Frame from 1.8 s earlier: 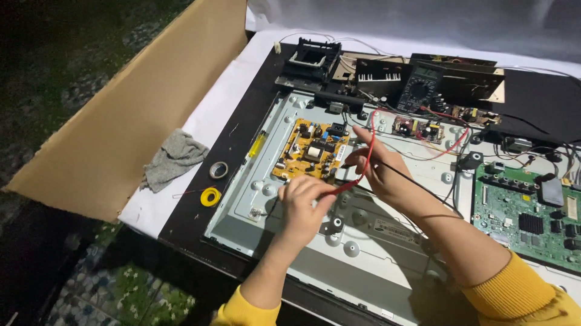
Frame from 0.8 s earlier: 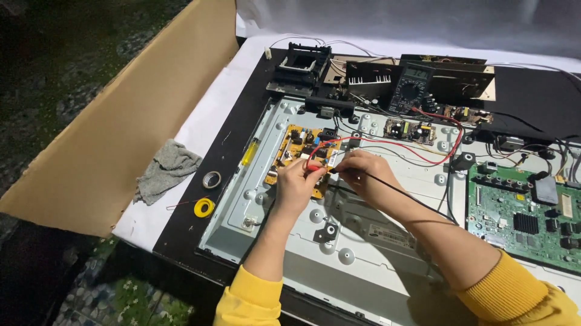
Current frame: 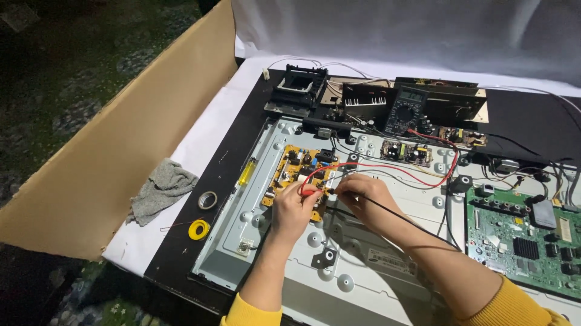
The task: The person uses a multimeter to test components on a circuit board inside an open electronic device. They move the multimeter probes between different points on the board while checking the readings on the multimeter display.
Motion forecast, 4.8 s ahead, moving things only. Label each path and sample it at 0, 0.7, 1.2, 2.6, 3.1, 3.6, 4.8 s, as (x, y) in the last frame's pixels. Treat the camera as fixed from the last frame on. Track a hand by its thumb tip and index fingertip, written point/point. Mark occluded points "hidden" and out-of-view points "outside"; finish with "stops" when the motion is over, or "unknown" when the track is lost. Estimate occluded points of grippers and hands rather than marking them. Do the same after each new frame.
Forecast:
red multimeter probe: (310, 192) (309, 190) (303, 187) (306, 162) (310, 160) stops
black multimeter probe: (340, 192) (340, 189) (344, 182) (347, 172) (346, 174) stops
left hand: (320, 192)/(316, 191) (320, 189)/(316, 190) (316, 185)/(312, 187) (312, 158)/(307, 152) (311, 157)/(310, 158) stops
right hand: (341, 195)/(336, 194) (342, 193)/(338, 191) (347, 187)/(342, 184) (348, 174)/(344, 168) (348, 178)/(342, 173) stops

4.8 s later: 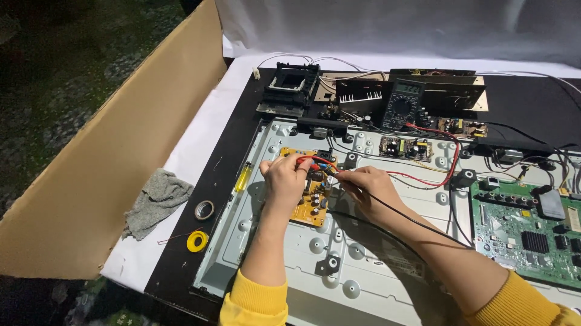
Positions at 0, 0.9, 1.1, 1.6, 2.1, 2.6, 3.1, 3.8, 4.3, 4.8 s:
red multimeter probe: (310, 165) (308, 164) (309, 164) (305, 164) (308, 164) (316, 165) (317, 165) (298, 159) (277, 161) (288, 163)
black multimeter probe: (341, 177) (340, 178) (340, 178) (339, 173) (340, 171) (349, 168) (347, 170) (368, 164) (331, 177) (324, 173)
left hand: (310, 159)/(306, 161) (309, 159)/(304, 160) (310, 160)/(304, 161) (307, 156)/(300, 161) (311, 157)/(301, 162) (319, 159)/(312, 165) (321, 160)/(315, 164) (304, 157)/(298, 157) (287, 160)/(277, 160) (295, 163)/(287, 161)
right hand: (346, 183)/(338, 176) (341, 186)/(335, 178) (340, 186)/(335, 177) (346, 177)/(337, 171) (346, 172)/(339, 165) (355, 168)/(349, 163) (354, 174)/(346, 169) (371, 164)/(369, 162) (342, 186)/(326, 174) (332, 178)/(321, 169)

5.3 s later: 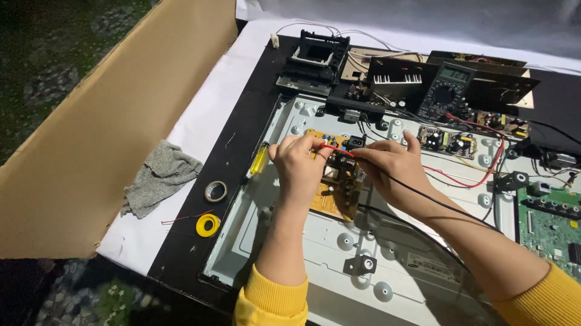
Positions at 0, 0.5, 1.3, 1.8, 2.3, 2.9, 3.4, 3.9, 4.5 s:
red multimeter probe: (320, 149) (317, 146) (309, 150) (310, 149) (308, 151) stops
black multimeter probe: (358, 159) (368, 158) (347, 168) (343, 167) (339, 169) (335, 171) (336, 176) stops
left hand: (328, 148)/(322, 146) (316, 142)/(307, 137) (315, 149)/(306, 148) (317, 149)/(308, 145) (315, 152)/(308, 150) (316, 152)/(308, 150) (316, 151)/(309, 148) (317, 153)/(309, 151) (313, 158)/(309, 156)
right hand: (362, 162)/(355, 154) (365, 161)/(364, 156) (351, 167)/(342, 165) (347, 170)/(341, 165) (345, 175)/(339, 169) (341, 177)/(336, 172) stops

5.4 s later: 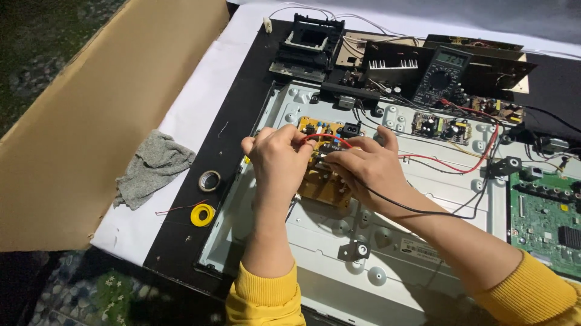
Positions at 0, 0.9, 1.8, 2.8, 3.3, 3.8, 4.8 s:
left hand: (311, 144)/(304, 143) (310, 144)/(302, 142) (308, 148)/(303, 145) (310, 150)/(305, 148) (306, 155)/(301, 154) stops
right hand: (332, 165)/(330, 160) (321, 164)/(321, 157) (325, 165)/(324, 162) (325, 169)/(324, 165) (326, 174)/(323, 170) stops

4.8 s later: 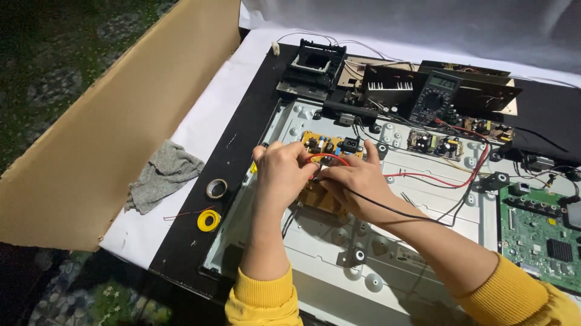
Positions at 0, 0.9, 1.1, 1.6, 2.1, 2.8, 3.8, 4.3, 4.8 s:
right hand: (325, 183)/(325, 179) (325, 182)/(326, 179) (324, 183)/(322, 181) (323, 184)/(323, 181) (324, 184)/(322, 182) (327, 178)/(325, 175) (320, 188)/(317, 183) (317, 190)/(315, 186) (316, 190)/(314, 187)

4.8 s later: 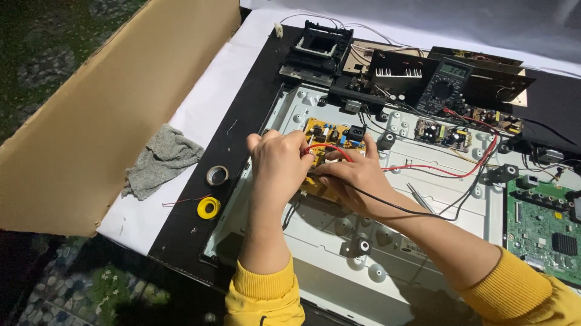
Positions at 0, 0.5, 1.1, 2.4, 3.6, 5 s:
red multimeter probe: (305, 151) (304, 151) (306, 153) (307, 155) (315, 158) (317, 160)
black multimeter probe: (320, 175) (319, 176) (321, 176) (318, 179) (330, 175) (333, 177)
left hand: (309, 154)/(304, 155) (305, 154)/(303, 156) (309, 154)/(305, 156) (307, 158)/(303, 161) (318, 162)/(313, 163) (320, 164)/(316, 166)

